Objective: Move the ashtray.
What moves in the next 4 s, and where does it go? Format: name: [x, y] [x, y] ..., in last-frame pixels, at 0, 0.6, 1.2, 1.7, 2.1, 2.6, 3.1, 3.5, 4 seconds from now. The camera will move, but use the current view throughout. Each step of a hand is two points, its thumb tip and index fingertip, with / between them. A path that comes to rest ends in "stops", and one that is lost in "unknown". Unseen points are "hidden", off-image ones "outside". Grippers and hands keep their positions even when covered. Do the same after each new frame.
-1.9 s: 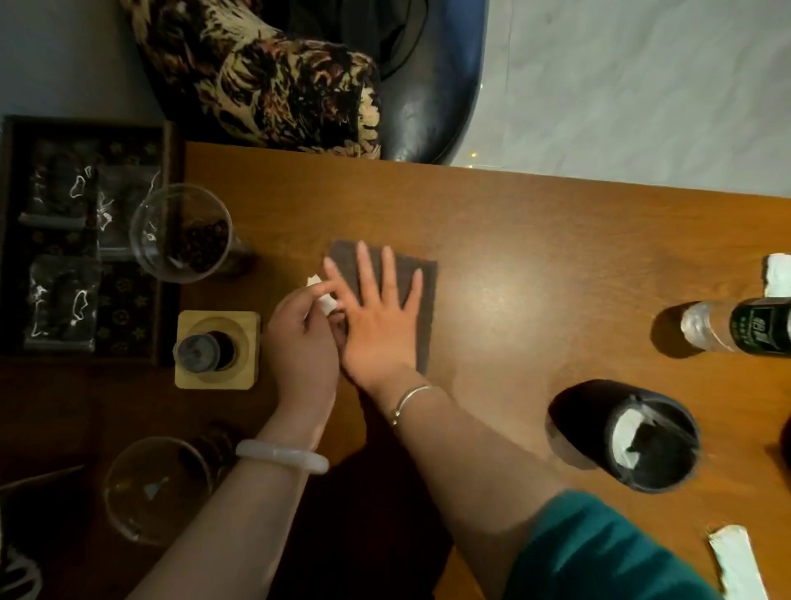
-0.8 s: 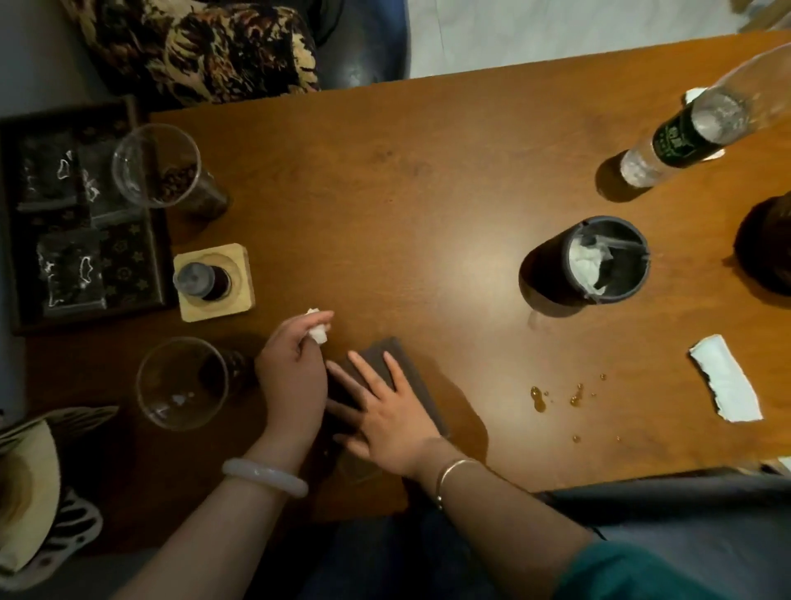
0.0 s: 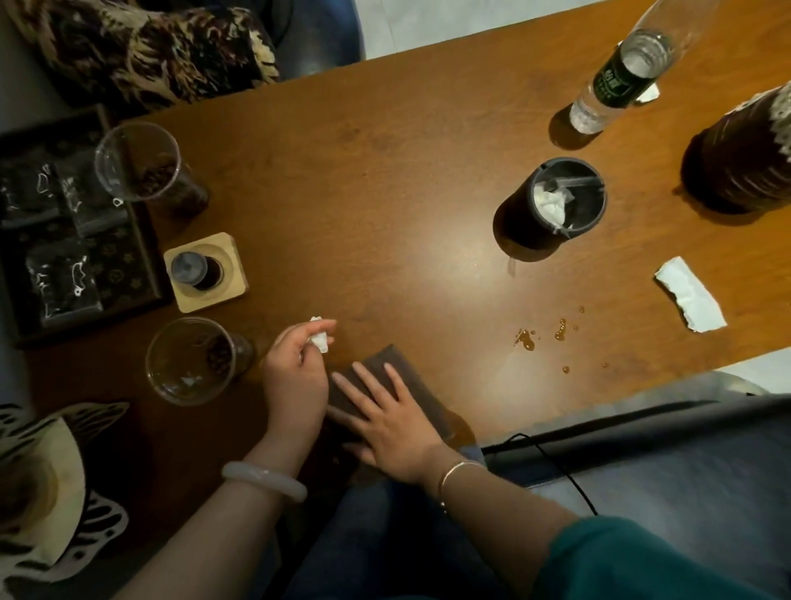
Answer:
gray-brown folded rag: [386, 402] [598, 310] [450, 398] [644, 332] [646, 317] stops
black round ashtray: [556, 204] [556, 204] [556, 204] [556, 204] [556, 204] [550, 202] [373, 253] [298, 281] [297, 274]
small crumpled white tissue: [319, 338] [398, 336] [439, 335] hidden hidden hidden hidden hidden hidden
left hand: [308, 343]/[334, 320] [384, 345]/[414, 326] [424, 333]/[456, 323] [507, 278]/[521, 292] [516, 214]/[521, 214] [512, 236]/[511, 190] [361, 286]/[334, 254] [293, 306]/[267, 281] [286, 320]/[257, 295]
right hand: [351, 444]/[326, 398] [564, 310]/[567, 269] [413, 440]/[396, 399] [605, 338]/[595, 298] [610, 253]/[617, 208] [557, 241]/[578, 178] [396, 292]/[390, 216] [322, 310]/[317, 244] [321, 302]/[312, 241]

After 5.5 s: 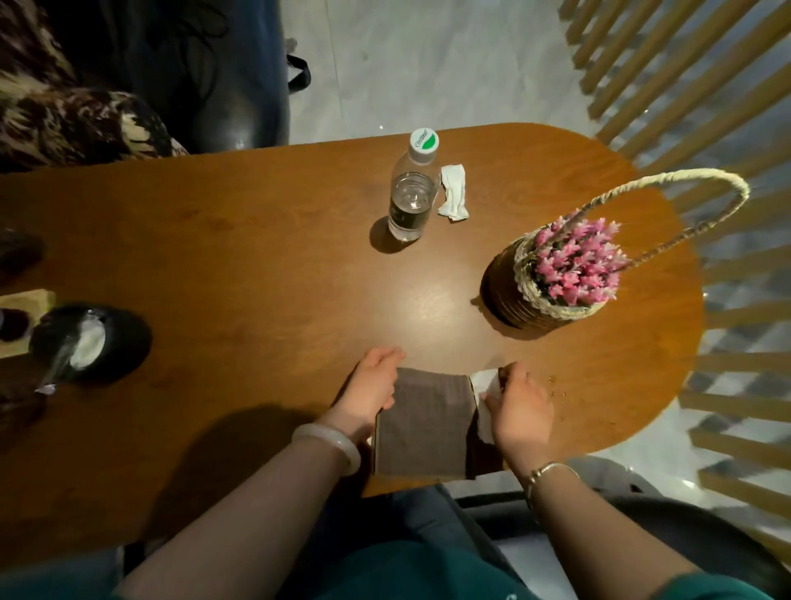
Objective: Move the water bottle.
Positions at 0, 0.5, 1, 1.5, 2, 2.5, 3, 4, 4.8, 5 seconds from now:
clear water bottle with green label: [414, 192] [414, 192] [414, 192] [414, 192] [414, 192] [414, 192] [414, 192] [414, 192] [407, 190] [357, 203]
folded white tissue: [487, 398] [433, 334] [400, 313] [373, 321] [361, 333] hidden hidden hidden hidden hidden
wrinkled white tissue: [454, 193] [454, 193] [454, 193] [454, 185] [388, 297] [249, 316] [60, 327] [97, 332] [80, 338] [80, 338]
left hand: [397, 349]/[405, 357] [430, 332]/[421, 345] [389, 291]/[408, 297] [382, 291]/[384, 293] [359, 309]/[366, 303] [237, 295]/[257, 292] [23, 331]/[49, 319] [54, 336]/[65, 316] [259, 293]/[271, 255] [254, 304]/[254, 261]
right hand: [488, 390]/[503, 377] [439, 313]/[445, 305] [425, 268]/[414, 268] [441, 230]/[439, 211] [387, 313]/[388, 295] [233, 339]/[236, 315] [56, 351]/[55, 345] [149, 300]/[148, 281] [370, 184]/[425, 163] [324, 209]/[365, 170]

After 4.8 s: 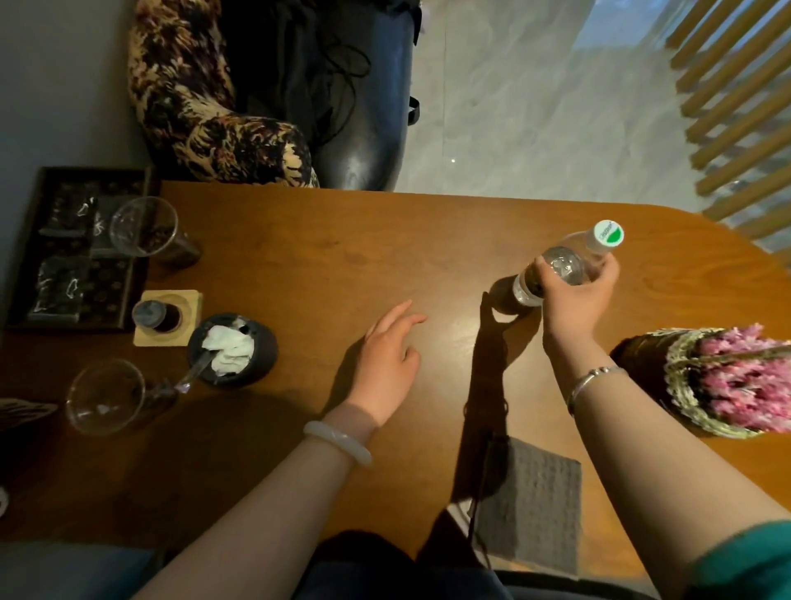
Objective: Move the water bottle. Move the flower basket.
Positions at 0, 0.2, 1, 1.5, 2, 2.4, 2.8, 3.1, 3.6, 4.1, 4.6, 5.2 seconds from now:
gray-brown folded rag: [529, 505] [529, 505] [529, 505] [529, 505] [529, 505] [527, 474] [486, 325] [476, 236] [513, 311] [566, 511] [558, 410] [583, 236]
clear water bottle with green label: [562, 266] [513, 271] [218, 418] [199, 402] [186, 409] stops
left hand: [411, 344]/[428, 310] [402, 353]/[408, 311] [226, 443]/[198, 418] [226, 403]/[166, 399] [464, 469]/[466, 437] [491, 490]/[489, 436] [455, 338]/[456, 296] [450, 244]/[450, 204] [490, 318]/[486, 280] [545, 524]/[551, 474] [544, 417]/[545, 373] [514, 291]/[519, 252]
right hand: [537, 259]/[593, 247] [487, 275]/[534, 245] [185, 469]/[211, 365] [316, 408]/[315, 369] [487, 459]/[484, 422] [502, 489]/[505, 442] [461, 334]/[465, 293] [452, 239]/[456, 204] [490, 312]/[499, 278] [545, 511]/[560, 467] [545, 409]/[554, 371] [574, 227]/[598, 206]

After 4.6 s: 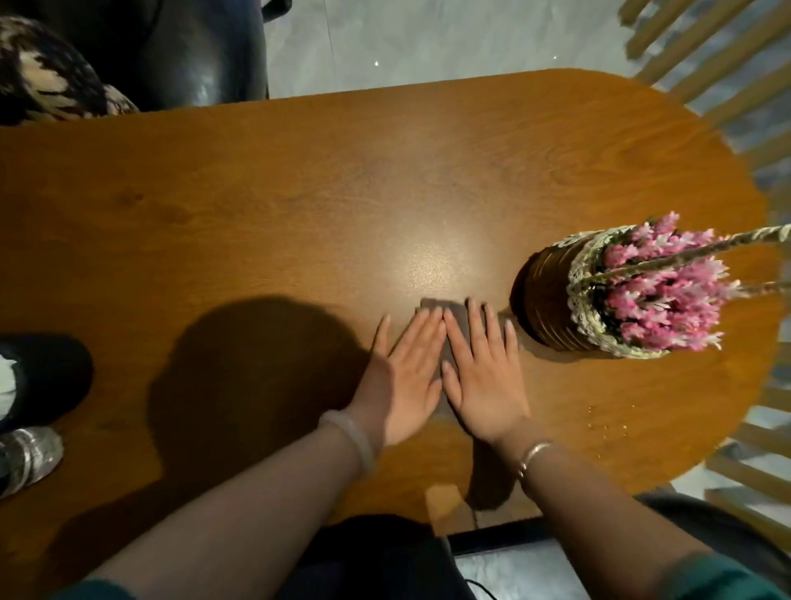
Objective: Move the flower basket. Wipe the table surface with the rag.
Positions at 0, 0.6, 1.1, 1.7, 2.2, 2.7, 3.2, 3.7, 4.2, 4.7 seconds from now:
gray-brown folded rag: [460, 359] [472, 128] [413, 312] [531, 416] [566, 422] stops
woven basket of pink flowers: [618, 292] [618, 292] [618, 292] [618, 292] [587, 278] [556, 271] [299, 288] [227, 322] [204, 317] [209, 323]
left hand: [443, 371]/[440, 318] [389, 221]/[386, 167] [354, 295]/[365, 248] [435, 390]/[445, 343] [580, 379]/[554, 297] [554, 363]/[542, 268] [276, 394]/[227, 305] [174, 430]/[124, 349] [161, 408]/[118, 347] [263, 448]/[275, 428]
right hand: [447, 359]/[454, 311] [458, 117]/[486, 82] [389, 313]/[396, 266] [518, 412]/[536, 366] [600, 375]/[650, 332] [568, 360]/[643, 270] [308, 395]/[341, 271] [185, 429]/[208, 318] [159, 429]/[202, 304] [300, 389]/[311, 302]

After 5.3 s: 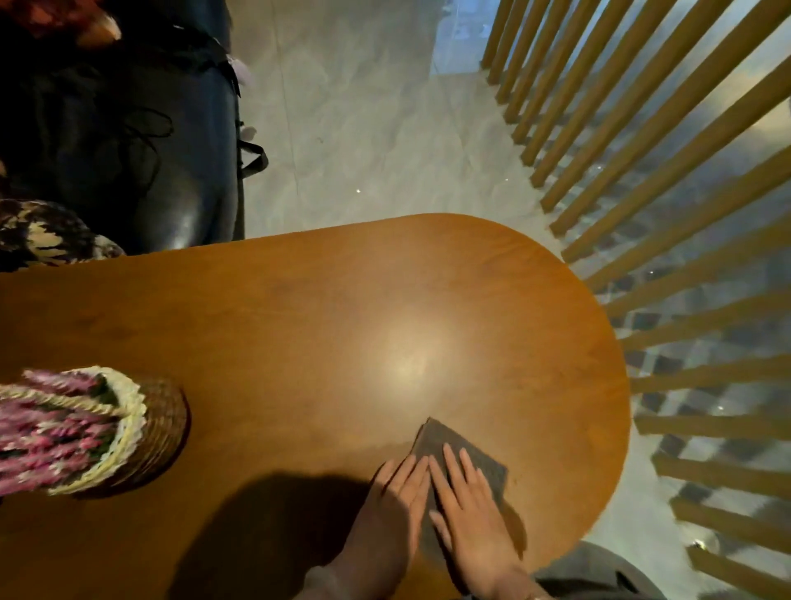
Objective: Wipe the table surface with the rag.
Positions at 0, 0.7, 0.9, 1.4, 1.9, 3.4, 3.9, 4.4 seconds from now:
gray-brown folded rag: [451, 480] [393, 272] [383, 248] [516, 270] [420, 343] [531, 503] [448, 555] [443, 507]
left hand: [419, 530]/[422, 495] [372, 287]/[363, 251] [361, 263]/[355, 228] [434, 300]/[446, 262] [404, 409]/[413, 373] [475, 495]/[495, 478] [388, 504]/[404, 480] [312, 494]/[358, 479]
right hand: [433, 493]/[439, 454] [366, 283]/[362, 248] [357, 259]/[353, 225] [497, 268]/[506, 240] [400, 364]/[385, 329] [494, 525]/[495, 471] [457, 571]/[421, 555] [443, 487]/[443, 464]

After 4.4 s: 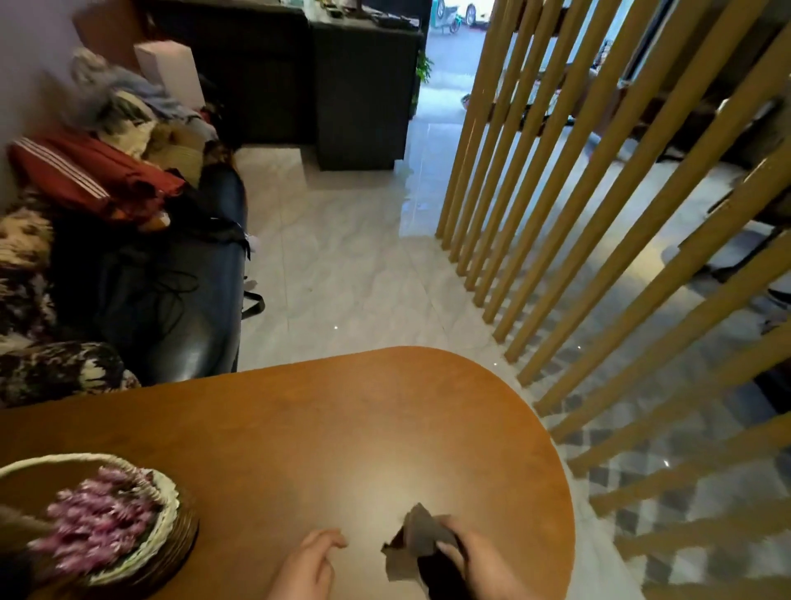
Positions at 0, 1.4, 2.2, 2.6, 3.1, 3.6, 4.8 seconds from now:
gray-brown folded rag: [423, 553] outside [36, 409] [56, 408] [177, 397] [337, 371] [529, 426]
left hand: [320, 563]/[361, 532] outside outside outside [76, 351]/[92, 339] [289, 315]/[299, 313] [507, 454]/[527, 424]
right hand: [422, 539]/[421, 526] outside outside/[43, 399] [42, 415]/[60, 403] [171, 395]/[177, 387] [321, 369]/[324, 361] [529, 434]/[545, 422]

